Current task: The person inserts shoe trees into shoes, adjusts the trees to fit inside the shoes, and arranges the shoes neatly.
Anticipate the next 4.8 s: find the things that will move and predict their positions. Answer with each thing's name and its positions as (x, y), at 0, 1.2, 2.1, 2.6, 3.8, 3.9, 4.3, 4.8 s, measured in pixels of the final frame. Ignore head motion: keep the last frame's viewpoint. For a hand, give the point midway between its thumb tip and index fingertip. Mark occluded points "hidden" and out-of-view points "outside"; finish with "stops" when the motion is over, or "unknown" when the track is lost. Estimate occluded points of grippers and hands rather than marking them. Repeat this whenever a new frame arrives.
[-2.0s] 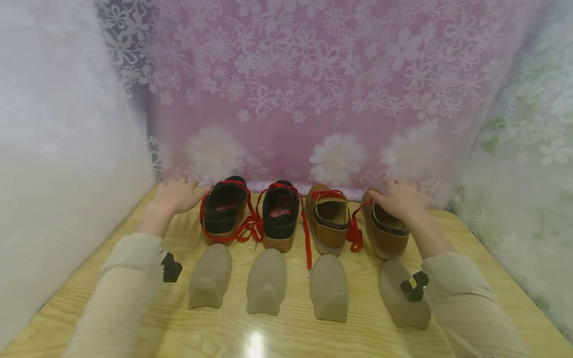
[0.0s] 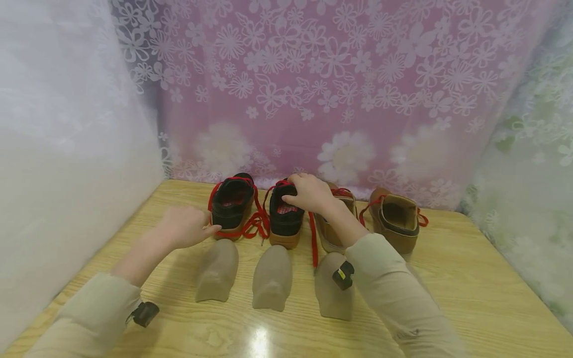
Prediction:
beige shoe tree: (218, 271) (218, 271) (218, 271) (224, 271) (221, 267) (220, 264) (217, 256) (211, 235)
left hand: (218, 230) (233, 263) (226, 281) (227, 282) (219, 272) (217, 270) (213, 262) (210, 242)
right hand: (292, 190) (262, 202) (252, 206) (251, 209) stops

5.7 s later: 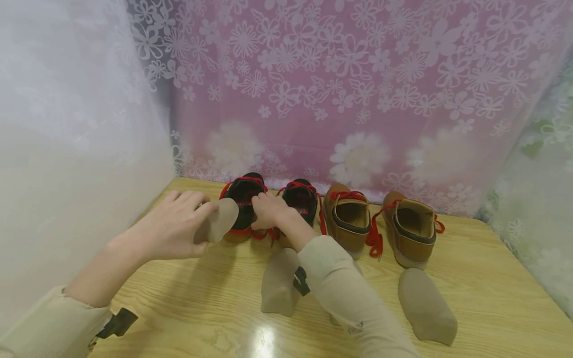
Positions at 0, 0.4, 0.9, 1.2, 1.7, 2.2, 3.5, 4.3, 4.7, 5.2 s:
beige shoe tree: (217, 221) (218, 213) (224, 200) (229, 197) (234, 196) (236, 199) (238, 201) (239, 194) (240, 193) (244, 192)
left hand: (218, 226) (219, 219) (225, 202) (231, 199) (235, 196) (235, 198) (239, 199) (240, 192) (243, 191) (245, 192)

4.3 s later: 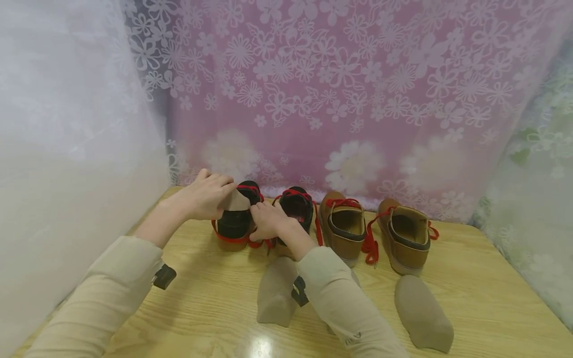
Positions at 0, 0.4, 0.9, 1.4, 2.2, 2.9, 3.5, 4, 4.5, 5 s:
left hand: (236, 200) (239, 199) (241, 199) (243, 198) (244, 199) (246, 200) stops

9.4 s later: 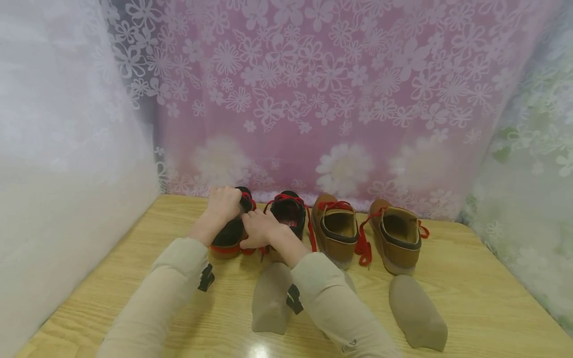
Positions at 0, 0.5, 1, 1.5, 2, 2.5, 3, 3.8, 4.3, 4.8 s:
left hand: (243, 203) (243, 202) (245, 199) (245, 197) (246, 196) (246, 197) (248, 204) (252, 206) (253, 212) (257, 221)
right hand: (248, 232) (248, 232) (248, 232) (249, 232) (249, 233) (250, 233) (255, 228) (261, 241) (276, 246) (294, 234)

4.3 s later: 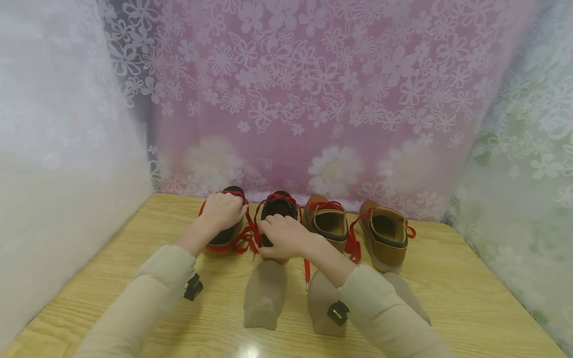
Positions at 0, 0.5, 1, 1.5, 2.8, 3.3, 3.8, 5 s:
left hand: (246, 210) (250, 219) (260, 233) (265, 258) (275, 298) (280, 302) (275, 307) (263, 296)
right hand: (269, 243) (286, 232) (289, 227) (290, 232) stops

